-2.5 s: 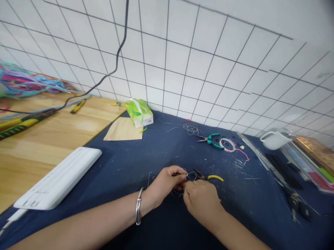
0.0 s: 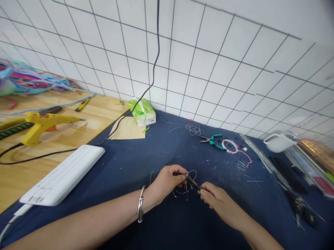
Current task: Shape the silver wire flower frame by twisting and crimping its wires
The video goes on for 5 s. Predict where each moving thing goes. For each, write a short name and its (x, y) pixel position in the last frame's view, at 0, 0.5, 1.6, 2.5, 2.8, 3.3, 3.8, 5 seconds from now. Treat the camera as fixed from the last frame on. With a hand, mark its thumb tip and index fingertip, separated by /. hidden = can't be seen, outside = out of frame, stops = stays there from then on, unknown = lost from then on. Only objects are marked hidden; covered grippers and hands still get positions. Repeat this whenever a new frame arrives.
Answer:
left hand: (188, 176)/(190, 175) (187, 176)/(189, 176) (187, 181)/(191, 178) (187, 179)/(188, 177) (186, 179)/(188, 178) (187, 180)/(188, 180) (187, 184)/(187, 183) (184, 181)/(186, 180)

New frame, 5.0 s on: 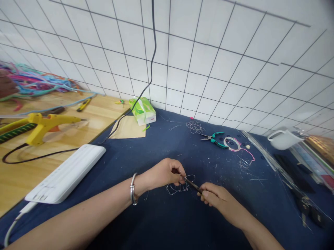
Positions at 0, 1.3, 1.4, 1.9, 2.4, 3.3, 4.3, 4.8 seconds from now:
left hand: (183, 179)/(186, 179) (182, 181)/(184, 181) (181, 181)/(184, 182) (181, 182)/(185, 183) (184, 180)/(185, 183) (183, 183)/(188, 180) (186, 172)/(187, 176) (187, 163)/(182, 173)

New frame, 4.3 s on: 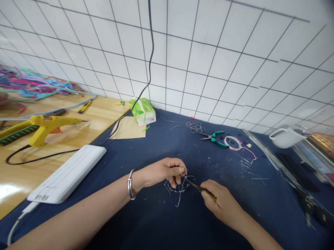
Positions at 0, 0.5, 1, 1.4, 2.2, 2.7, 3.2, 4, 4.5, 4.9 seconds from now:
left hand: (185, 171)/(186, 175) (186, 162)/(181, 172) (184, 160)/(181, 172) (184, 160)/(181, 173) (183, 181)/(183, 174) (184, 181)/(183, 174) stops
right hand: (205, 193)/(201, 194) (202, 194)/(198, 194) (200, 195)/(196, 195) (199, 195)/(195, 194) (201, 191)/(198, 194) (201, 190)/(198, 194) (202, 187)/(200, 195) (201, 187)/(199, 195) (203, 185)/(201, 193) (203, 183)/(200, 193)

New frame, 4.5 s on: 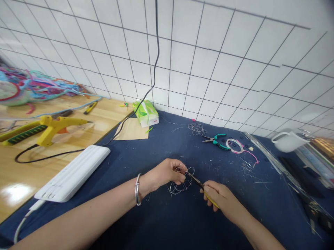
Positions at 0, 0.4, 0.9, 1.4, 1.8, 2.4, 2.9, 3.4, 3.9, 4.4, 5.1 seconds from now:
silver wire flower frame: (182, 183) (183, 182) (183, 182) (185, 181) (185, 180) (185, 180) (185, 181) (184, 182) (183, 182) (184, 181) (186, 177)
yellow-handled pliers: (202, 188) (203, 189) (202, 188) (202, 187) (202, 187) (202, 186) (201, 187) (200, 187) (200, 185) (199, 182) (201, 181)
left hand: (186, 180)/(188, 173) (187, 181)/(188, 174) (186, 179)/(187, 172) (187, 175)/(188, 170) (188, 175)/(187, 170) (188, 179)/(186, 172) (188, 177)/(186, 170) (189, 176)/(186, 170) (188, 176)/(187, 168) (187, 177)/(186, 169) (187, 170)/(186, 176)

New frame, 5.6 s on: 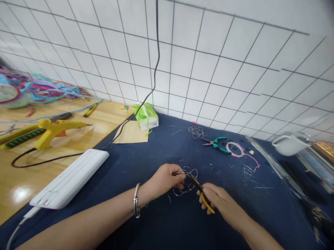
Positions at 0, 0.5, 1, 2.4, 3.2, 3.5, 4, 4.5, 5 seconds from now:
yellow-handled pliers: (201, 190) (200, 190) (201, 188) (202, 189) (192, 198) (192, 196) (190, 196) (185, 196) (183, 195)
left hand: (185, 176)/(185, 179) (186, 176)/(184, 180) (186, 176)/(185, 179) (186, 175)/(186, 177) (181, 174)/(183, 176) (181, 175)/(183, 177) (180, 173)/(181, 176) stops
right hand: (204, 188)/(199, 197) (204, 185)/(199, 195) (204, 183)/(199, 192) (206, 187)/(200, 195) (198, 192)/(188, 198) (199, 190)/(189, 194) (197, 192)/(187, 195) (195, 189)/(183, 195) (192, 187)/(181, 193)

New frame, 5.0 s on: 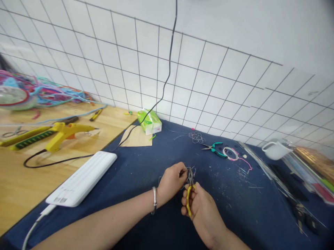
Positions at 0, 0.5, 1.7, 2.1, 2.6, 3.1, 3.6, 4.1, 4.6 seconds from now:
silver wire flower frame: (187, 179) (187, 180) (186, 184) (185, 183) (185, 183) (185, 183) (185, 186) (183, 189) (182, 191)
yellow-handled pliers: (190, 189) (195, 188) (200, 189) (200, 189) (201, 188) (201, 188) (203, 187) (202, 190) (203, 191)
left hand: (184, 172)/(186, 175) (186, 170)/(187, 176) (186, 178)/(187, 179) (186, 176)/(187, 178) (190, 174)/(189, 178) (189, 171)/(188, 178) (191, 176)/(194, 182) (191, 178)/(195, 183) (191, 180)/(192, 182)
right hand: (198, 182)/(189, 187) (201, 183)/(192, 189) (201, 193)/(199, 191) (204, 191)/(201, 199) (205, 188)/(203, 199) (205, 189)/(205, 199) (208, 188)/(209, 198) (207, 191)/(207, 201) (206, 192)/(207, 202)

